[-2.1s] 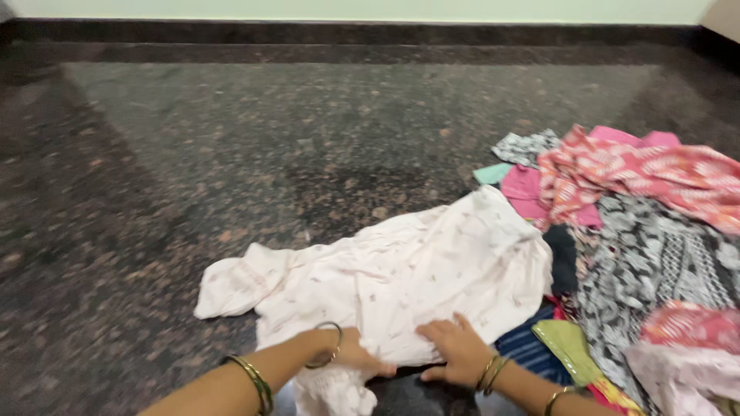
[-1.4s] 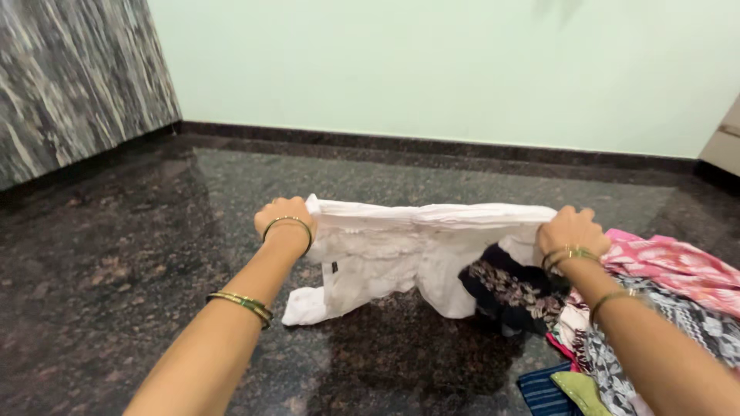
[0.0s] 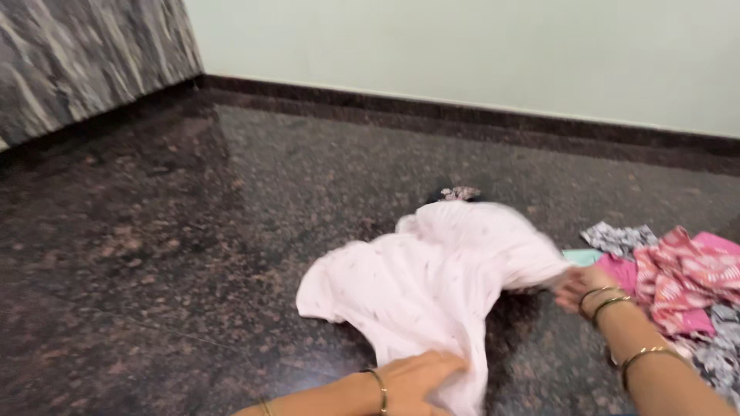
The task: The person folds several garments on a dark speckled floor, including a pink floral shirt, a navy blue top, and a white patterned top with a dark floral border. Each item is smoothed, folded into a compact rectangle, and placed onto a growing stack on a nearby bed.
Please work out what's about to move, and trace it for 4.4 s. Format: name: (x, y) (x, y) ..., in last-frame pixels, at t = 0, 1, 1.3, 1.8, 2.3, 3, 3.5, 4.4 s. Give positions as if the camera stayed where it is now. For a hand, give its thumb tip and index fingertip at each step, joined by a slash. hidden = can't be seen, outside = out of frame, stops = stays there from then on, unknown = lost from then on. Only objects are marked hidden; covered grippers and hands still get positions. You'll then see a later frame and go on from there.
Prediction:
pale pink dress with dark floral border: (434, 272) (445, 271) (458, 238) (595, 34) (492, 185) (483, 153) (401, 266) (309, 293)
left hand: (450, 412)/(461, 357) (364, 314)/(368, 304) (365, 233)/(372, 232) outside (393, 18)/(394, 32) (331, 116)/(333, 114) (338, 343)/(334, 311) (213, 363)/(225, 340)
right hand: (563, 256)/(553, 259) (481, 328)/(478, 316) (554, 273)/(540, 257) outside (627, 61)/(615, 81) (528, 208)/(530, 187) (340, 387)/(335, 372) (389, 353)/(367, 317)

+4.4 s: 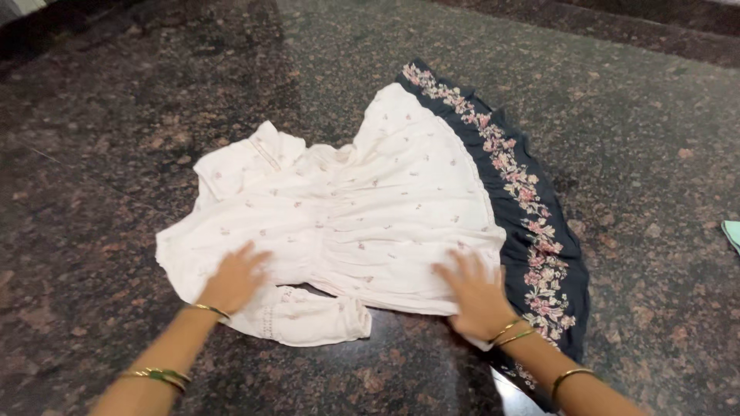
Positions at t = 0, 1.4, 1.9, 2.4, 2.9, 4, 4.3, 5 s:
pale pink dress with dark floral border: (370, 225) (402, 256) (399, 262) (397, 283) (402, 288) (395, 248) (396, 249) (376, 267)
left hand: (263, 281)/(275, 259) (266, 203)/(255, 199) (326, 289)/(303, 249) (310, 353)/(292, 307) outside/(270, 369) (291, 247)/(280, 229) (340, 287)/(325, 249) (304, 301)/(293, 253)
right hand: (459, 315)/(438, 268) (424, 274)/(426, 266) (450, 287)/(444, 265) (544, 373)/(548, 321) outside/(521, 387) (558, 258)/(550, 240) (582, 272)/(597, 281) (523, 300)/(530, 282)

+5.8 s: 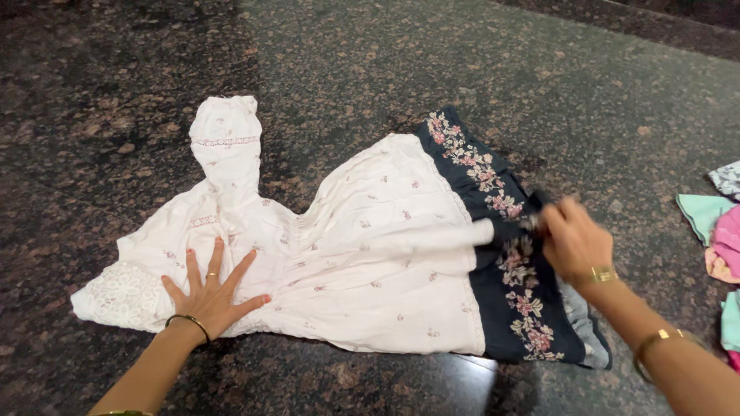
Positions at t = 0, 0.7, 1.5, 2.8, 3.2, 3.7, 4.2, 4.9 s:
pale pink dress with dark floral border: (347, 260) (348, 264) (390, 264) (366, 281) (371, 277) (352, 285) (361, 301) (395, 253)
left hand: (269, 300)/(252, 254) (283, 298)/(266, 262) (205, 326)/(174, 300) (187, 360)/(200, 342) (182, 318)/(193, 311) (157, 285)/(173, 276) (171, 384)/(181, 366) (202, 339)/(191, 352)
right hand: (551, 232)/(548, 229) (495, 313)/(479, 277) (278, 299)/(275, 283) (367, 128)/(359, 127) (356, 113)/(344, 107) (363, 100)/(352, 29) (320, 193)/(279, 150) (380, 301)/(378, 263)

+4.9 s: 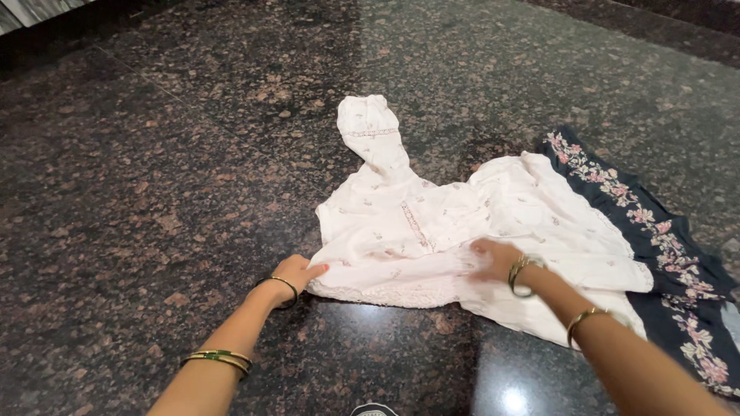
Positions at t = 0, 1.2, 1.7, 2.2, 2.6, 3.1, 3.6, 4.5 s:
pale pink dress with dark floral border: (497, 237) (480, 254) (470, 260) (476, 258) (472, 265) (476, 272) (488, 271) (468, 271)
left hand: (327, 269)/(312, 280) (311, 282)/(292, 277) (302, 294)/(309, 293) (355, 300)/(314, 278) (358, 298)/(310, 275) (326, 297)/(303, 282) (428, 286)/(424, 253) (424, 225)/(436, 188)
right hand: (471, 278)/(472, 246) (442, 243)/(440, 224) (445, 227)/(450, 216) (460, 166)/(450, 168) (509, 247)/(498, 238) (530, 295)/(517, 289) (561, 285)/(544, 263) (556, 216)/(557, 212)

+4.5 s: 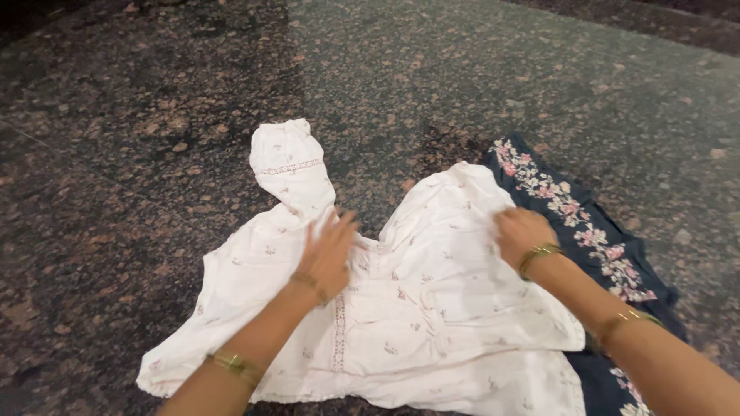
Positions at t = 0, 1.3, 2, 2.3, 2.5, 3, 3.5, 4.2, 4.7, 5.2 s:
pale pink dress with dark floral border: (405, 312) (393, 333) (401, 330) (405, 339) (392, 330) (381, 326) (405, 338) (399, 339) (409, 338) (386, 337)
left hand: (347, 266)/(356, 220) (329, 282)/(335, 256) (494, 328)/(505, 328) (487, 352)/(498, 356) (472, 376)/(475, 372) (469, 333)/(458, 318) (345, 266)/(363, 254) (235, 282)/(235, 275) (254, 370)/(268, 354) (98, 324)/(172, 331)
right hand: (497, 232)/(498, 226) (652, 371)/(635, 352) (735, 359)/(728, 354) outside outside (615, 319)/(622, 281) (480, 308)/(481, 292) (390, 292)/(378, 283) (282, 280)/(295, 271) outside

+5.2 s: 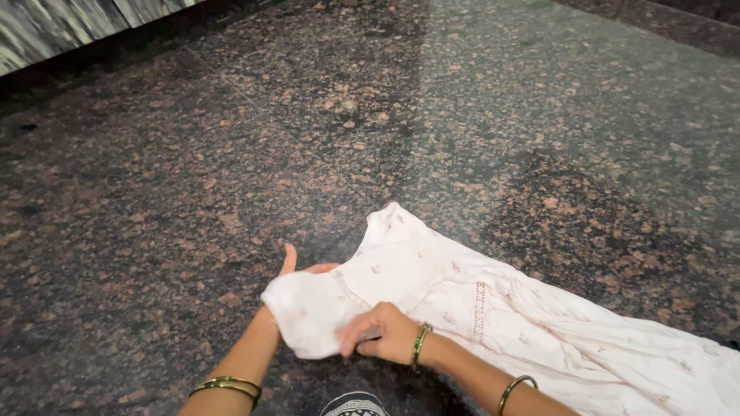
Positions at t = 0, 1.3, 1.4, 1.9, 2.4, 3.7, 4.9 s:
pale pink dress with dark floral border: (532, 324) (541, 323) (541, 324) (547, 336) (549, 338) stops
left hand: (296, 241)/(337, 265) (361, 309)/(355, 316) (359, 297)/(360, 308) (346, 283)/(344, 278) (392, 268)/(384, 268) (488, 332)/(495, 284) (534, 352)/(551, 316)
right hand: (362, 347)/(352, 347) (441, 296)/(422, 275) (430, 300)/(424, 281) (391, 356)/(396, 330) (512, 281)/(524, 261) (568, 345)/(593, 310) outside

